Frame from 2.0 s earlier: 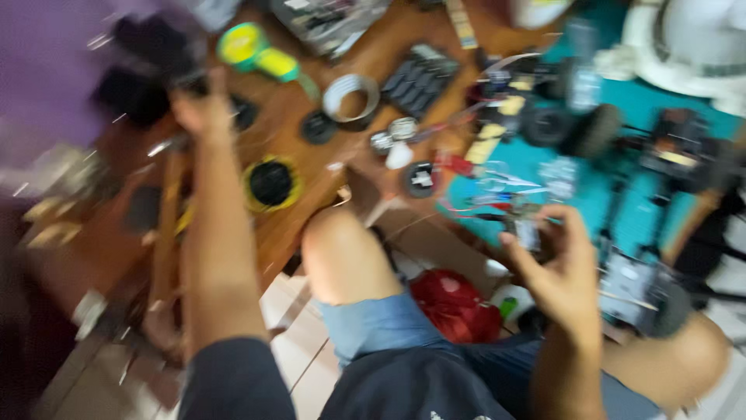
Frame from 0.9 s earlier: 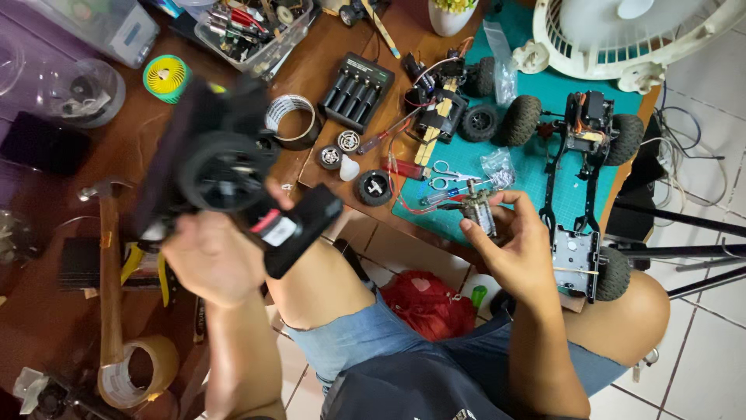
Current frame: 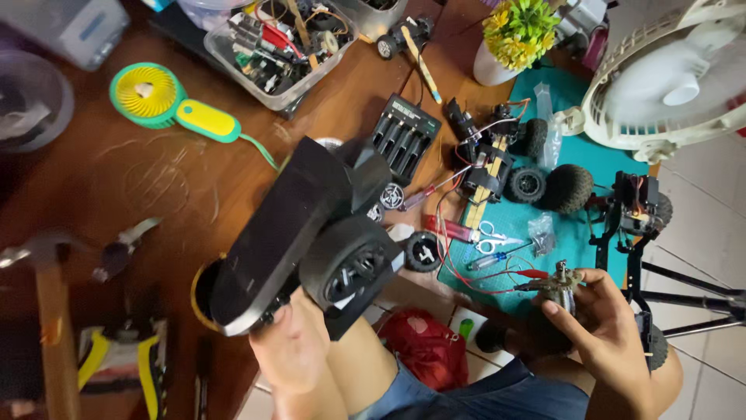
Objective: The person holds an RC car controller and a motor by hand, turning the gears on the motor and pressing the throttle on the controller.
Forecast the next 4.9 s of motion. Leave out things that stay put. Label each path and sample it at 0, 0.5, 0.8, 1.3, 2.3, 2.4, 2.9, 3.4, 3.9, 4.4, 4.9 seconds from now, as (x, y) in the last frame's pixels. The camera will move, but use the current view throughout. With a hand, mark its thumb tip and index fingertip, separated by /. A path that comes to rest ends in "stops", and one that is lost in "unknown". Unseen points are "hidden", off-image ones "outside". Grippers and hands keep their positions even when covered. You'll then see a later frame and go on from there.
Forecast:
black pistol-grip RC controller: (312, 239) (290, 222) (286, 217) (138, 214) (152, 172) (150, 172) (156, 115) (197, 114) (201, 121) (219, 142) (219, 142)
small motor with gearbox and clip leads: (562, 289) (558, 280) (554, 283) (560, 274) (552, 268) (553, 271) (550, 271) (550, 271) (546, 269) (554, 281) (553, 281)
left hand: (288, 286)/(283, 265) (278, 274)/(284, 251) (272, 266)/(281, 239) (218, 237)/(202, 209) (174, 191)/(165, 171) (169, 189)/(158, 171) (178, 136)/(183, 130) (209, 138)/(215, 133) (217, 145)/(212, 127) (402, 276)/(380, 252) (505, 144)/(516, 136)
right hand: (550, 306)/(567, 281) (548, 297)/(564, 271) (544, 299)/(560, 273) (547, 289)/(569, 269) (540, 280)/(564, 261) (542, 281)/(564, 261) (538, 283)/(561, 264) (537, 283)/(561, 263) (534, 279)/(559, 260) (539, 288)/(564, 268) (542, 292)/(565, 272)

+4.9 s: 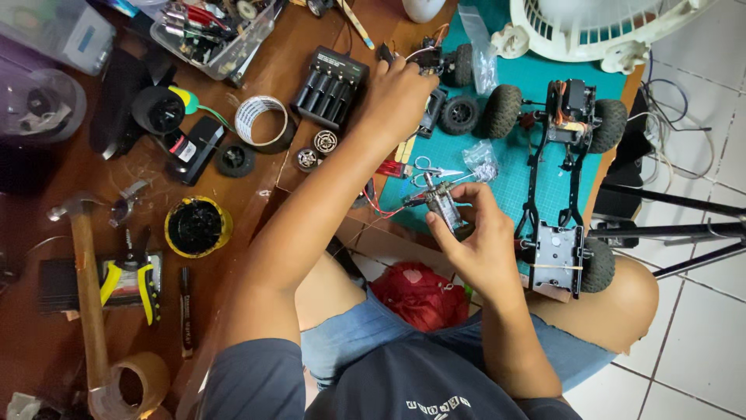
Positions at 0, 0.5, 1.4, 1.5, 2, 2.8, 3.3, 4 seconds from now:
left hand: (419, 91)/(432, 82) (415, 84)/(424, 75) (379, 173)/(381, 152) (377, 193)/(378, 174) (367, 224)/(356, 197) (180, 183)/(134, 166) (200, 172)/(150, 152) (232, 227)/(210, 211)
right hand: (431, 215)/(454, 196) (432, 214)/(457, 195) (426, 211)/(447, 188) (425, 211)/(446, 187) (419, 212)/(435, 189) stops

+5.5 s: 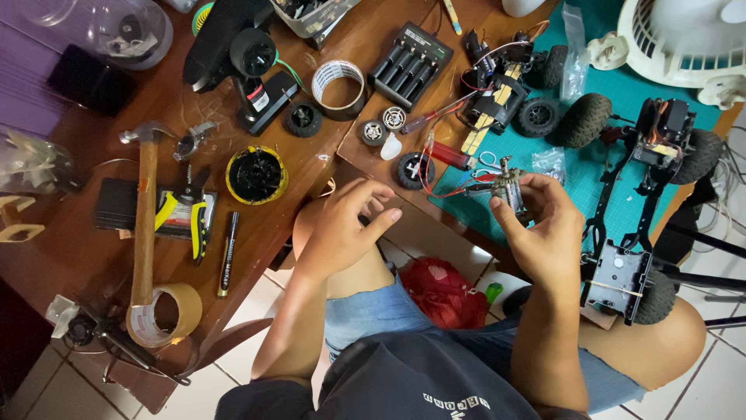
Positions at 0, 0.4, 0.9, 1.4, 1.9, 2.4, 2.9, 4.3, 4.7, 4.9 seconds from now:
black pistol-grip RC controller: (245, 58) (245, 58) (245, 58) (245, 58) (250, 55) (206, 15) (385, 9) (414, 18) (422, 22) (422, 26)
left hand: (398, 214)/(390, 196) (396, 213)/(389, 195) (371, 202)/(364, 184) (260, 130)/(244, 120) (270, 113)/(242, 80) (238, 38)/(210, 54) (392, 6)/(392, 11) (438, 49)/(437, 67) (449, 54)/(450, 63) (449, 56)/(449, 68)

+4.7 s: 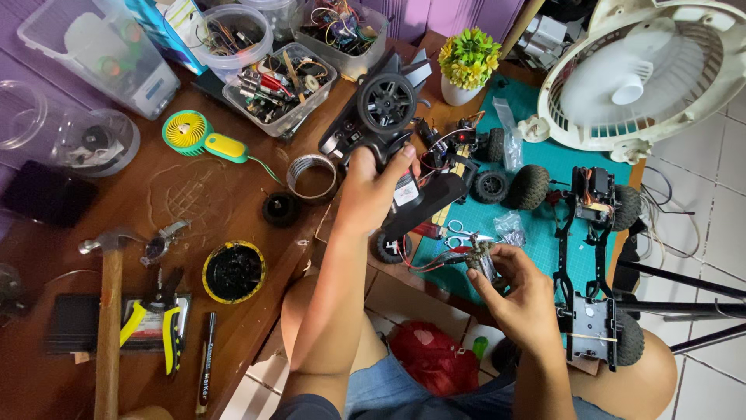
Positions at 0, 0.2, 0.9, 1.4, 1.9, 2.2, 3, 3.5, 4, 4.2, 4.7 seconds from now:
black pistol-grip RC controller: (387, 134) (387, 136) (384, 169) (413, 214) (450, 248) (447, 249) (457, 245) (460, 247) (460, 246) (462, 243) (455, 234)
left hand: (411, 151)/(412, 157) (411, 152)/(412, 160) (395, 175)/(414, 143) (420, 236)/(449, 221) (457, 276)/(475, 256) (452, 273)/(467, 259) (459, 273)/(467, 259) (458, 281)/(467, 269) (460, 285)/(459, 280) (462, 281)/(461, 274) (450, 273)/(448, 265)
right hand: (472, 272)/(488, 254) (471, 273)/(487, 254) (475, 273)/(490, 254) (484, 266)/(501, 248) (485, 267)/(503, 246) (485, 270)/(504, 249) (480, 269)/(482, 248) (479, 269)/(486, 259) (483, 277)/(481, 259) (480, 274)/(479, 251) (474, 263)/(475, 248)

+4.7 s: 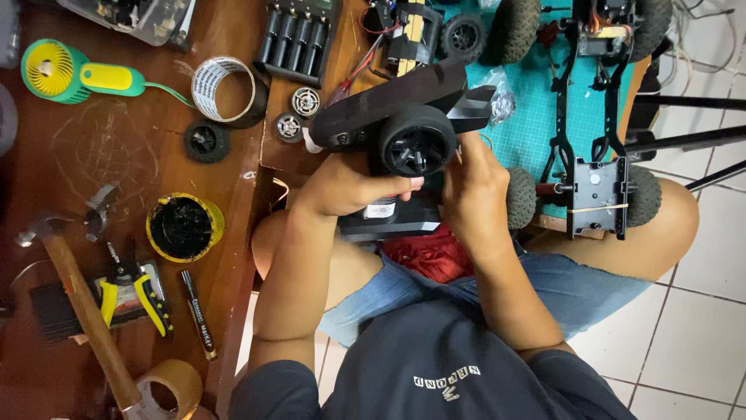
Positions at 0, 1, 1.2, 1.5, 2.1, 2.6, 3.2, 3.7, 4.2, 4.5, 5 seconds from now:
black pistol-grip RC controller: (404, 142) (385, 177) (377, 167) (342, 145) (338, 145) (349, 138) (370, 149) (367, 151) (365, 149) (373, 148) (399, 167)
small motor with gearbox and clip leads: hidden (470, 127) (472, 118) (457, 125) (451, 127) (449, 127) (445, 129) (445, 130) (448, 128) (448, 130) (453, 155)
left hand: (415, 185)/(412, 174) (392, 224)/(393, 189) (390, 215)/(389, 193) (376, 186)/(377, 163) (376, 182)/(371, 154) (389, 175)/(390, 136) (397, 189)/(403, 151) (395, 193)/(396, 163) (395, 189)/(399, 165) (400, 187)/(410, 156) (383, 187)/(383, 145)
right hand: (451, 157)/(449, 140) (448, 178)/(448, 156) (443, 170)/(449, 151) (437, 162)/(444, 155) (433, 167)/(439, 161) (432, 168)/(437, 162) (431, 170)/(437, 162) (432, 171)/(439, 163) (433, 171)/(440, 162) (434, 170)/(442, 162) (438, 171)/(446, 167)

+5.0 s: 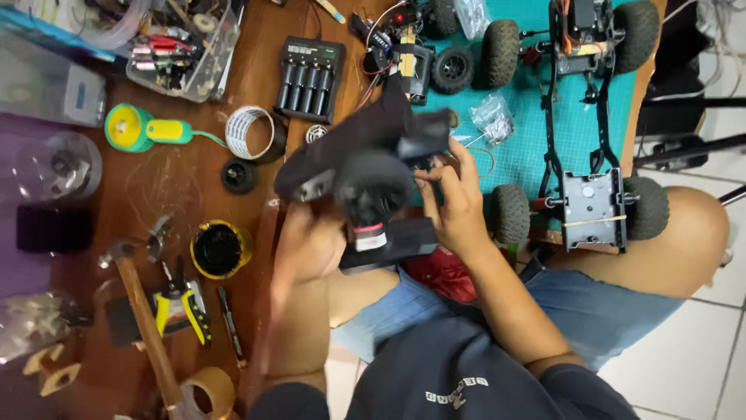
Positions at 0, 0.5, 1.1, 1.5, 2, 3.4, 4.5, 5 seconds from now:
black pistol-grip RC controller: (367, 177) (371, 209) (369, 200) (384, 199) (387, 198) (383, 195) (396, 192) (334, 187)
small motor with gearbox and clip leads: (434, 163) (448, 134) (441, 149) (442, 148) (451, 146) (452, 203) (477, 242) (478, 240)
left hand: (352, 195)/(354, 160) (337, 204)/(383, 204) (374, 220)/(382, 186) (407, 229)/(413, 194) (413, 230)/(420, 197) (402, 235)/(412, 207) (399, 242)/(409, 206) (353, 237)/(354, 199)
right hand: (421, 180)/(426, 175) (424, 186)/(429, 181) (430, 189)/(434, 183) (428, 192)/(433, 179) (425, 204)/(426, 194) (442, 210)/(443, 170) (468, 256)/(449, 228) (461, 255)/(449, 213)

